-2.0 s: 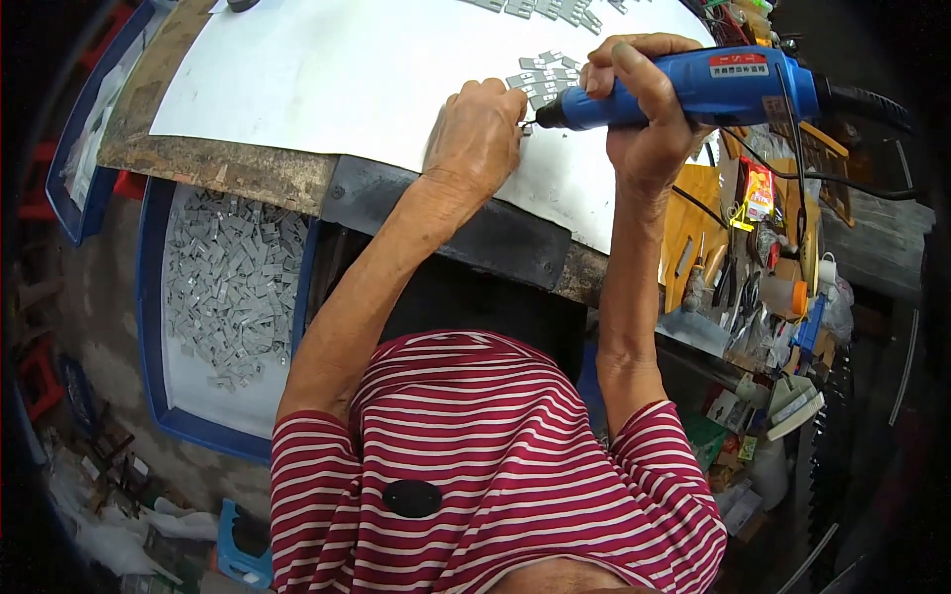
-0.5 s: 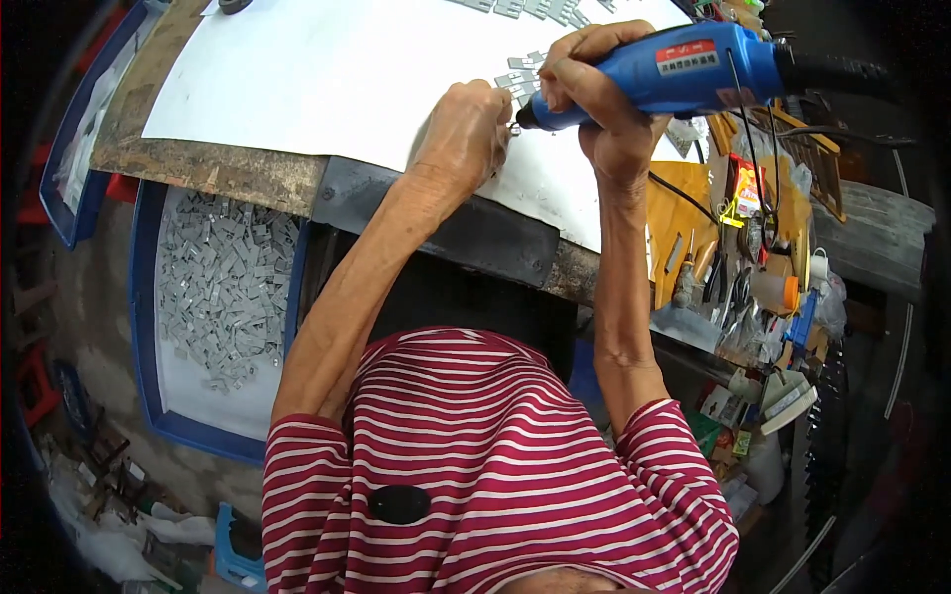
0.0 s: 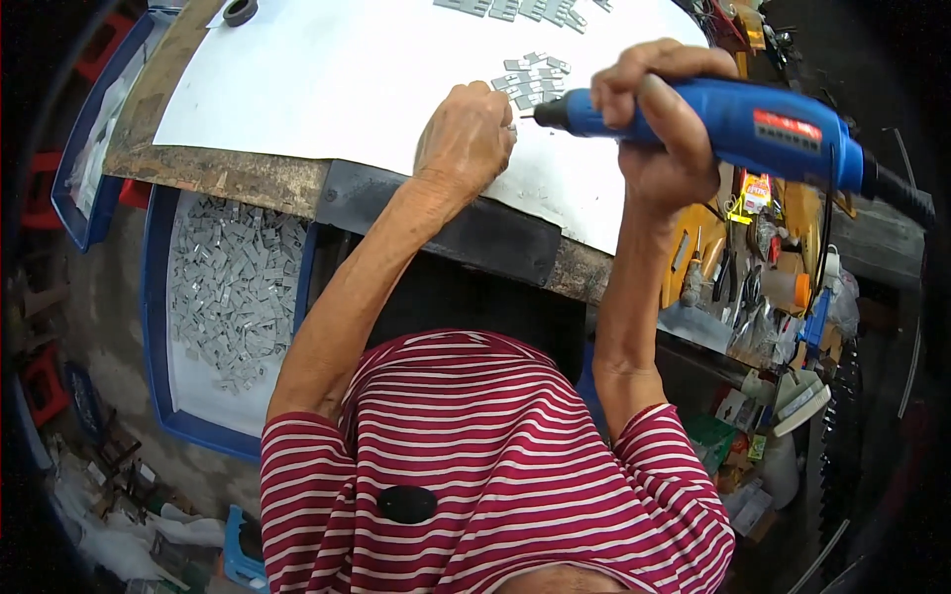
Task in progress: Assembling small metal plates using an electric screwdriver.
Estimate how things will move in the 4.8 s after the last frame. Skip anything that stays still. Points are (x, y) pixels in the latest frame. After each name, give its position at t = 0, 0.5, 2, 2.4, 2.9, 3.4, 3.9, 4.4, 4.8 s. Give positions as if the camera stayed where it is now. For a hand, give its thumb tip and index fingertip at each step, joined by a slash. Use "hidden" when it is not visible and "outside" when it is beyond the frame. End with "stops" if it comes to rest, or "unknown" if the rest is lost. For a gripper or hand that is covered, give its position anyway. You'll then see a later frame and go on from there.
blue electric screwdriver: (713, 123) (708, 184) (706, 161) (707, 164) (705, 164) (709, 177) stops
small gray metal plate: (513, 128) (506, 130) (514, 137) (494, 119) (463, 102) (440, 109) stops
left hand: (501, 133)/(496, 123) (503, 137)/(495, 123) (503, 138)/(501, 129) (489, 125)/(495, 113) (452, 109)/(462, 93) (542, 148)/(536, 124) (540, 143)/(533, 128) (542, 145)/(536, 135) (545, 151)/(540, 140)
right hand: (649, 96)/(664, 64) (699, 164)/(711, 145) (674, 122)/(687, 112) (680, 126)/(696, 119) (680, 128)/(699, 117) (721, 160)/(728, 138) (719, 158)/(725, 138) (721, 159)/(728, 138) (726, 161)/(729, 140)

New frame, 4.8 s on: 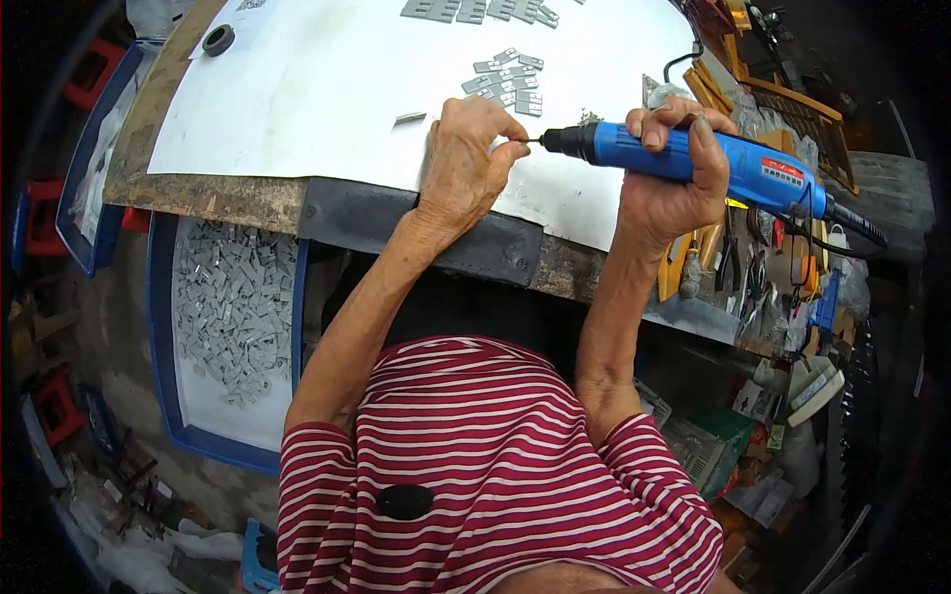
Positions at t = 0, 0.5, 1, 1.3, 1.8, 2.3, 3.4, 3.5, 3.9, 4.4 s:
blue electric screwdriver: (688, 159) (689, 161) (687, 161) (696, 169) (714, 189) (710, 185) (678, 113) (672, 107) (661, 98) (653, 93)
left hand: (521, 150)/(516, 139) (522, 150)/(519, 135) (519, 150)/(513, 139) (515, 152)/(516, 133) (503, 121)/(527, 108) (502, 126)/(526, 112) (507, 140)/(512, 131) stops
right hand: (702, 138)/(703, 116) (698, 141)/(705, 127) (700, 141)/(704, 125) (712, 149)/(717, 134) (729, 171)/(735, 160) (722, 170)/(732, 157) (642, 82)/(647, 67) (631, 79)/(639, 66) (613, 71)/(618, 64) (600, 68)/(605, 62)

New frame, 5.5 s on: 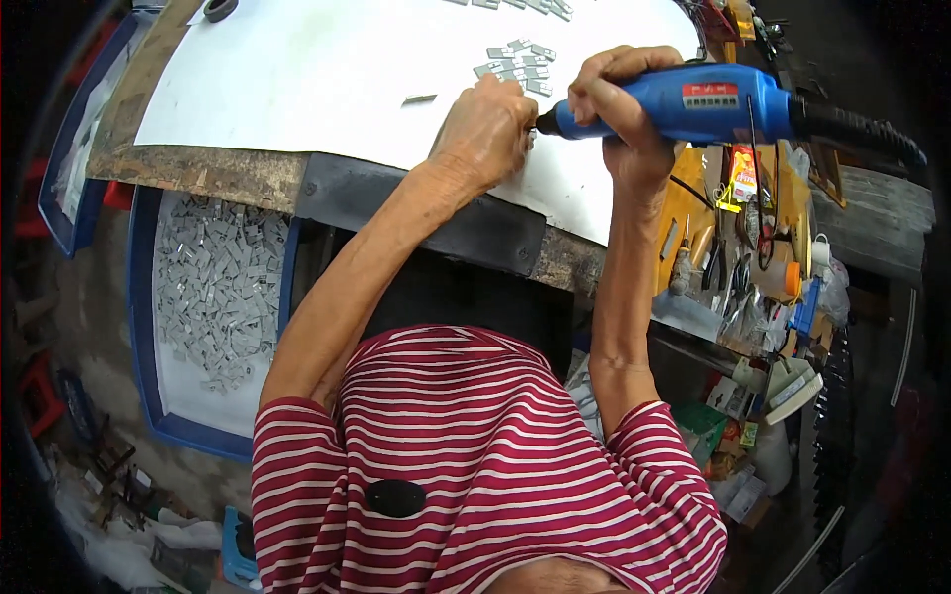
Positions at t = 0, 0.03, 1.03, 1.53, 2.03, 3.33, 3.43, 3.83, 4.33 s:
blue electric screwdriver: (669, 105) (669, 107) (714, 195) (709, 216) (739, 161) (719, 134) (721, 138) (720, 152) (720, 157)
left hand: (520, 132)/(522, 118) (522, 134)/(524, 119) (474, 141)/(482, 133) (412, 105)/(421, 98) (203, 172)/(205, 164) (542, 112)/(547, 104) (542, 113)/(546, 104) (555, 121)/(559, 101) (557, 116)/(553, 105)
right hand: (594, 84)/(615, 63) (595, 89)/(619, 66) (727, 186)/(735, 168) (717, 207)/(727, 187) (718, 124)/(740, 120) (698, 97)/(710, 96) (703, 101)/(714, 98) (723, 127)/(727, 121) (726, 136)/(731, 126)

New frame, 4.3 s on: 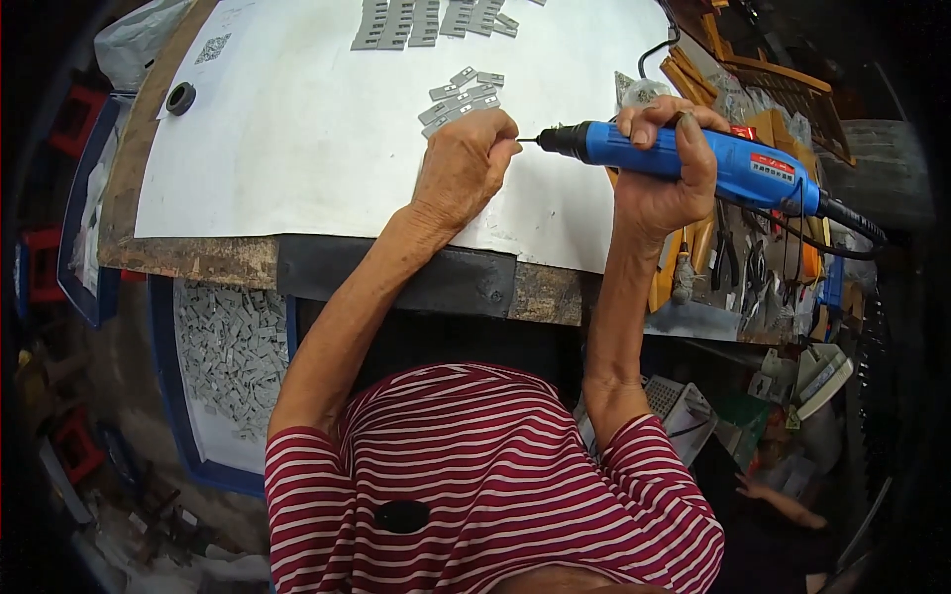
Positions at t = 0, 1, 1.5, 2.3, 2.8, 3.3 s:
blue electric screwdriver: (684, 159) (705, 178) (706, 178) (706, 191) stops
left hand: (513, 146)/(509, 135) (495, 122)/(517, 132) (500, 121)/(513, 134) (513, 134)/(514, 147) stops
right hand: (685, 132)/(691, 119) (738, 166)/(749, 144) (734, 165)/(745, 138) (727, 186)/(735, 149) stops

